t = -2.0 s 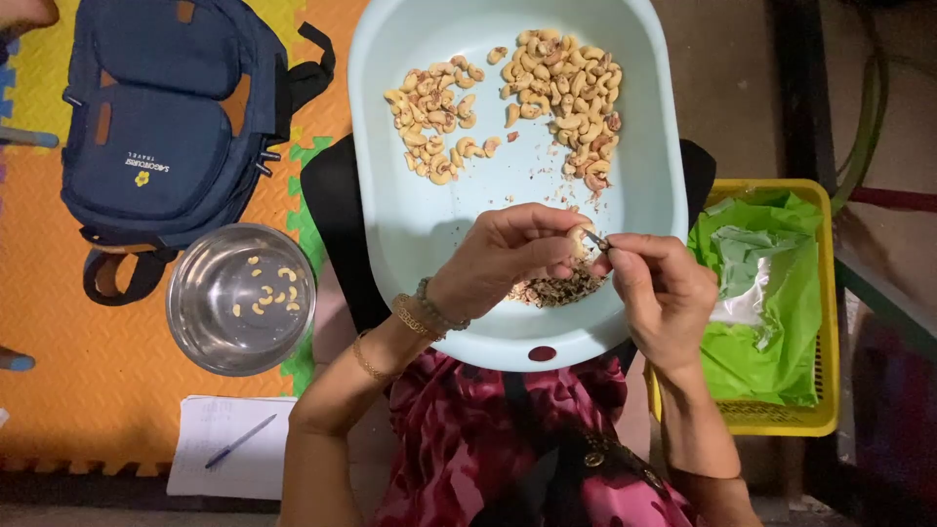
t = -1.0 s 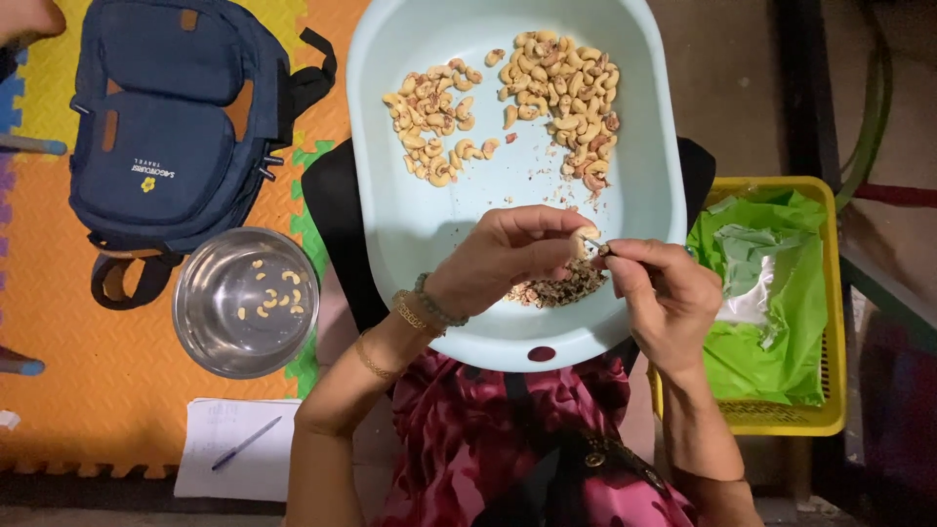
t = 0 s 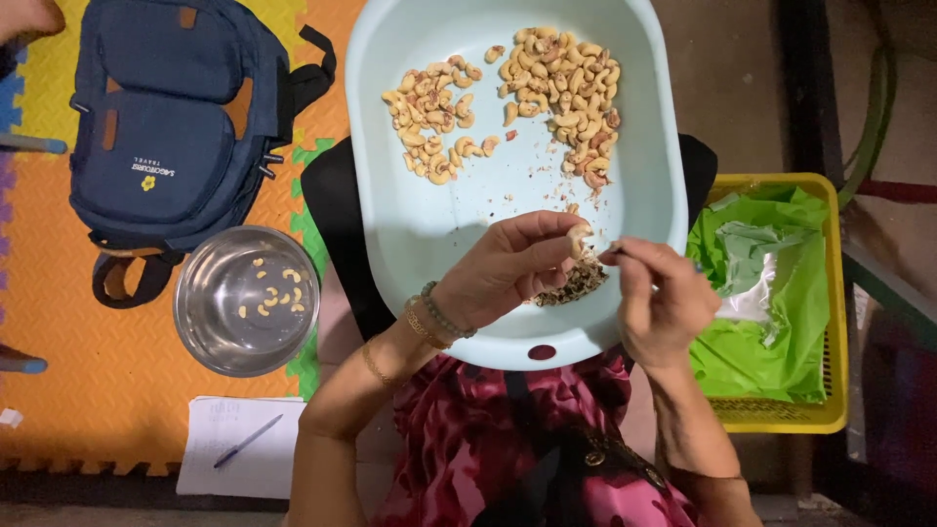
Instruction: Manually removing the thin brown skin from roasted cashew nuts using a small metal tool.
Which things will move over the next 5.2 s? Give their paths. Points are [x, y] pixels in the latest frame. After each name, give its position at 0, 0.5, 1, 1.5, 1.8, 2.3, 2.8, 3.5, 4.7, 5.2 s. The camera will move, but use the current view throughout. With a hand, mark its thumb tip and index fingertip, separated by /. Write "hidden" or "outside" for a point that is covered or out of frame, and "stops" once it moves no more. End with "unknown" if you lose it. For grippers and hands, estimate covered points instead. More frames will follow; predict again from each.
small metal peeling knife with black handle: [608, 256] [602, 264] [623, 247] [615, 249] [619, 246] [619, 245] [619, 241] stops
cashew nut: [578, 239] [540, 235] hidden hidden hidden hidden hidden hidden hidden hidden
cashew nut: hidden hidden hidden hidden hidden hidden [573, 99] [602, 208] [589, 217] [582, 221]
left hand: [559, 247]/[577, 230] [523, 235]/[545, 217] [245, 293]/[227, 291] [497, 153]/[503, 153] [524, 94]/[529, 105] [526, 96]/[534, 99] [572, 112]/[579, 92] [599, 239]/[615, 196] [587, 247]/[591, 206] [577, 249]/[589, 204]
right hand: [625, 246]/[623, 240] [613, 262]/[604, 254] [638, 254]/[630, 243] [630, 257]/[622, 248] [631, 262]/[627, 245] [632, 260]/[628, 243] [632, 258]/[628, 240] [635, 237]/[631, 221] [621, 230]/[619, 227] [623, 237]/[615, 223]

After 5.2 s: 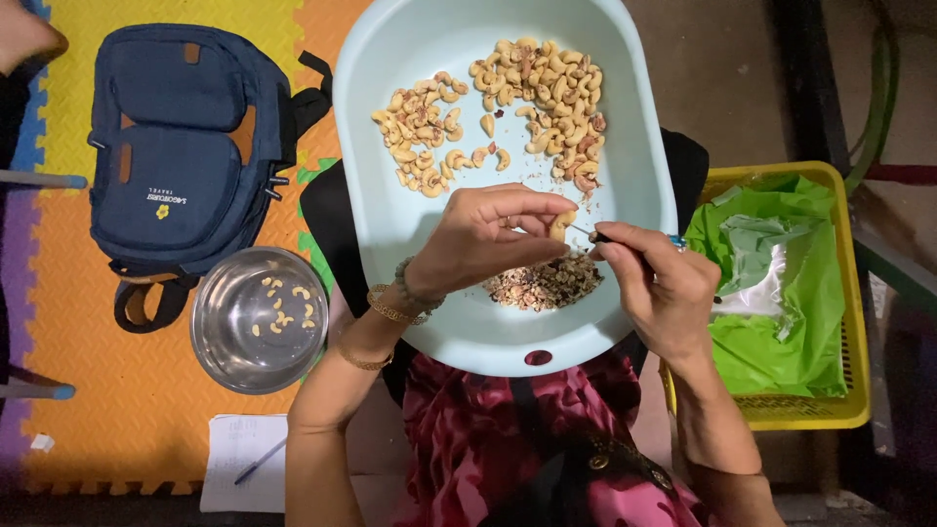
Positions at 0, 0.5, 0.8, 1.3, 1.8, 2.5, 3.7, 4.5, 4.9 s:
right hand: [605, 237]/[596, 224] [602, 242]/[584, 238] [609, 237]/[592, 229] [610, 239]/[596, 229] [616, 241]/[602, 228] [609, 238]/[596, 231] [618, 235]/[603, 223] [601, 238]/[598, 235] [615, 240]/[616, 229]

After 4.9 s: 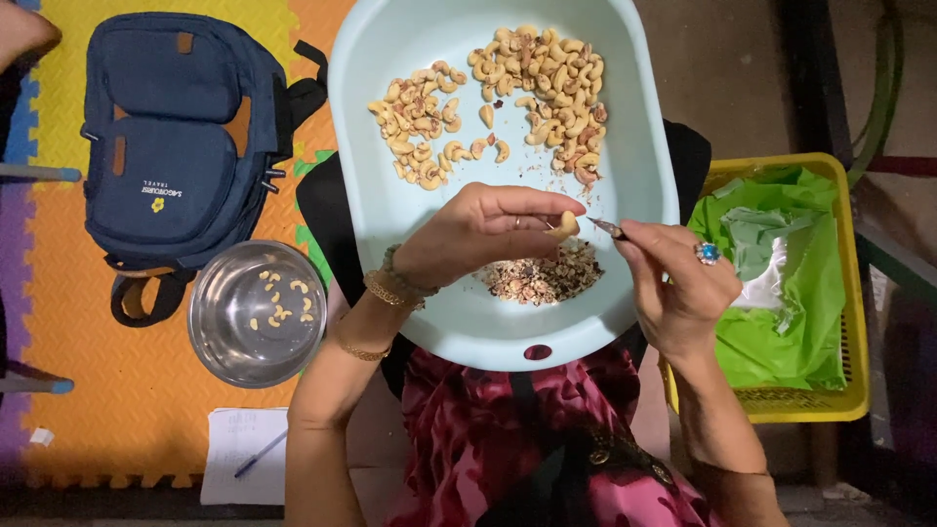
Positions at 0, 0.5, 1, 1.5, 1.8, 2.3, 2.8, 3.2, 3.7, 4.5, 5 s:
small metal peeling knife with black handle: [616, 231] [580, 250] [576, 244] [571, 244] [570, 245] [568, 246] [569, 247] [568, 246] [569, 250] stops
left hand: [550, 247]/[576, 212] [285, 290]/[267, 277] [421, 193]/[434, 196] [442, 108]/[443, 110] [486, 74]/[484, 78] [493, 76]/[497, 71] [462, 71]/[466, 78] [440, 89]/[447, 83] [593, 98]/[571, 30] [519, 33]/[539, 14] [485, 67]/[513, 42]
right hand: [623, 235]/[624, 224] [590, 258]/[585, 251] [582, 253]/[579, 245] [582, 254]/[580, 241] [580, 257]/[579, 241] [578, 258]/[576, 245] [580, 257]/[578, 243] [580, 256]/[578, 244] [579, 256]/[578, 247] [579, 269]/[574, 252] [581, 260]/[579, 254]

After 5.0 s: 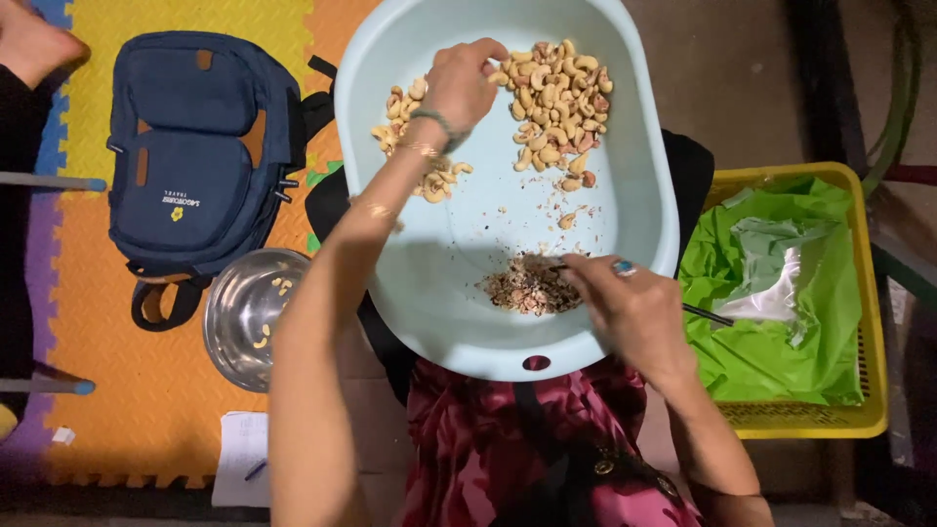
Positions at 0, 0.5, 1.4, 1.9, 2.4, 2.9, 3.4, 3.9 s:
small metal peeling knife with black handle: [565, 265] [585, 249] [597, 249] [594, 248] [601, 253] [594, 249] [587, 247] [586, 248]
cashew nut: [498, 78] [548, 229] [559, 237] [563, 237] [556, 234] [513, 225] [550, 224] [549, 227]
left hand: [480, 82]/[507, 57] [542, 249]/[561, 202] [553, 264]/[566, 223] [556, 261]/[570, 209] [558, 258]/[570, 218] [519, 230]/[525, 201] [550, 238]/[560, 205] [550, 250]/[554, 212]
right hand: [573, 272]/[572, 266] [595, 257]/[585, 243] [609, 253]/[599, 238] [601, 248]/[590, 238] [616, 256]/[600, 247] [604, 254]/[595, 244] [593, 252]/[587, 239] [593, 252]/[588, 238]

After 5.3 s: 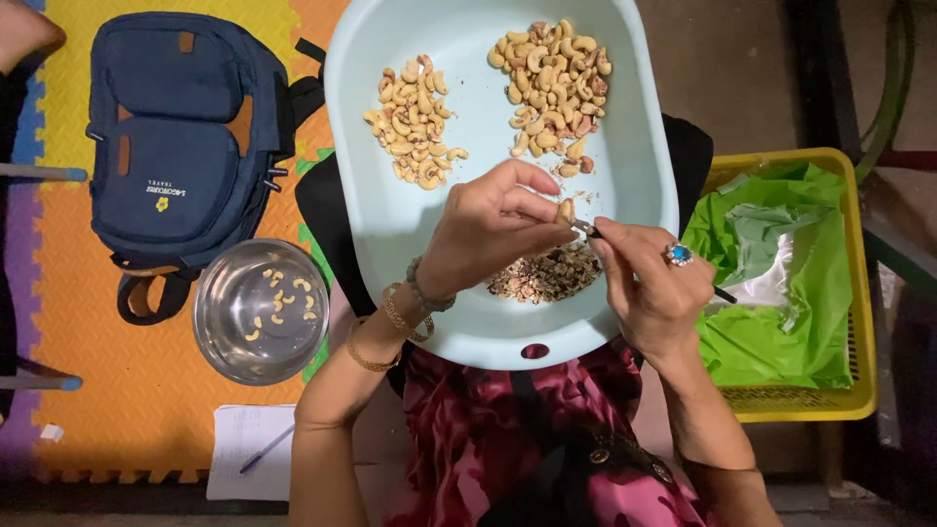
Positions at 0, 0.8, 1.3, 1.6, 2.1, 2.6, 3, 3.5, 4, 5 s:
small metal peeling knife with black handle: [594, 231] [605, 229] [603, 230] [604, 216] [604, 232] [600, 231] [606, 221] [609, 231] [606, 234] [619, 236]
cashew nut: [565, 211] [569, 208] [568, 209] [584, 231] [567, 215] [564, 216] [573, 220] [569, 220] [572, 216] [585, 222]
left hand: [567, 237]/[555, 194] [566, 230]/[569, 202] [565, 234]/[566, 205] [574, 256]/[582, 230] [560, 237]/[569, 210] [557, 232]/[563, 203] [565, 246]/[571, 216] [562, 243]/[569, 217] [570, 241]/[569, 217] [586, 244]/[572, 225]
right hand: [600, 230]/[597, 222] [614, 233]/[614, 222] [609, 232]/[607, 221] [614, 218]/[611, 209] [610, 235]/[608, 223] [607, 233]/[602, 221] [615, 227]/[612, 218] [616, 235]/[613, 223] [611, 236]/[612, 226] [627, 241]/[624, 229]

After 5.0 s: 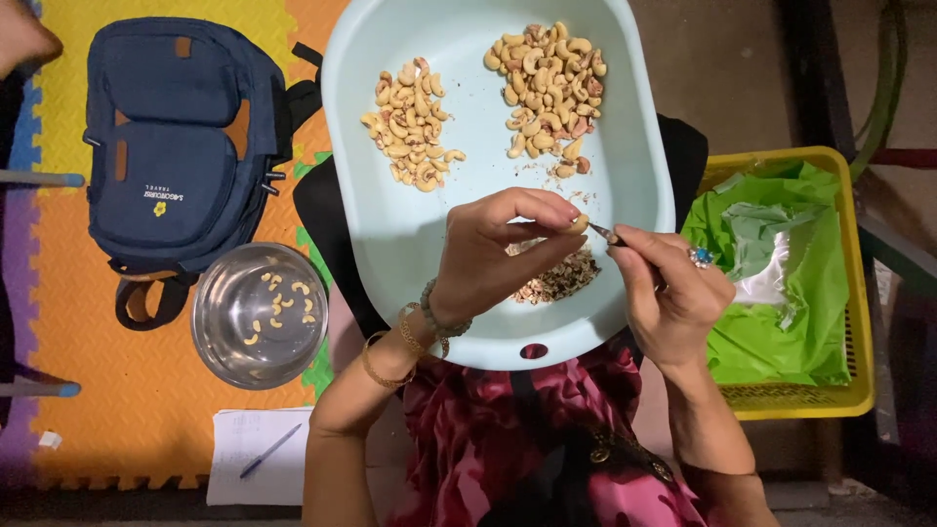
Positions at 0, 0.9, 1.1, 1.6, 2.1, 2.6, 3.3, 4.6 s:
small metal peeling knife with black handle: [612, 237] [600, 221] [614, 226] [603, 237] [595, 231] [585, 221] [564, 240] [553, 251]
cashew nut: [577, 224] [583, 231] [575, 222] [576, 219] [571, 217] [557, 247] hidden hidden
left hand: [579, 246]/[565, 226] [576, 254]/[573, 231] [566, 233]/[575, 213] [566, 231]/[571, 210] [561, 228]/[566, 210] [540, 253]/[552, 241] [251, 274]/[242, 264] [518, 178]/[523, 138]
right hand: [619, 242]/[616, 230] [611, 223]/[607, 212] [619, 230]/[616, 219] [609, 238]/[607, 228] [602, 231]/[599, 221] [591, 225]/[589, 213] [570, 247]/[570, 239] [559, 259]/[556, 255]

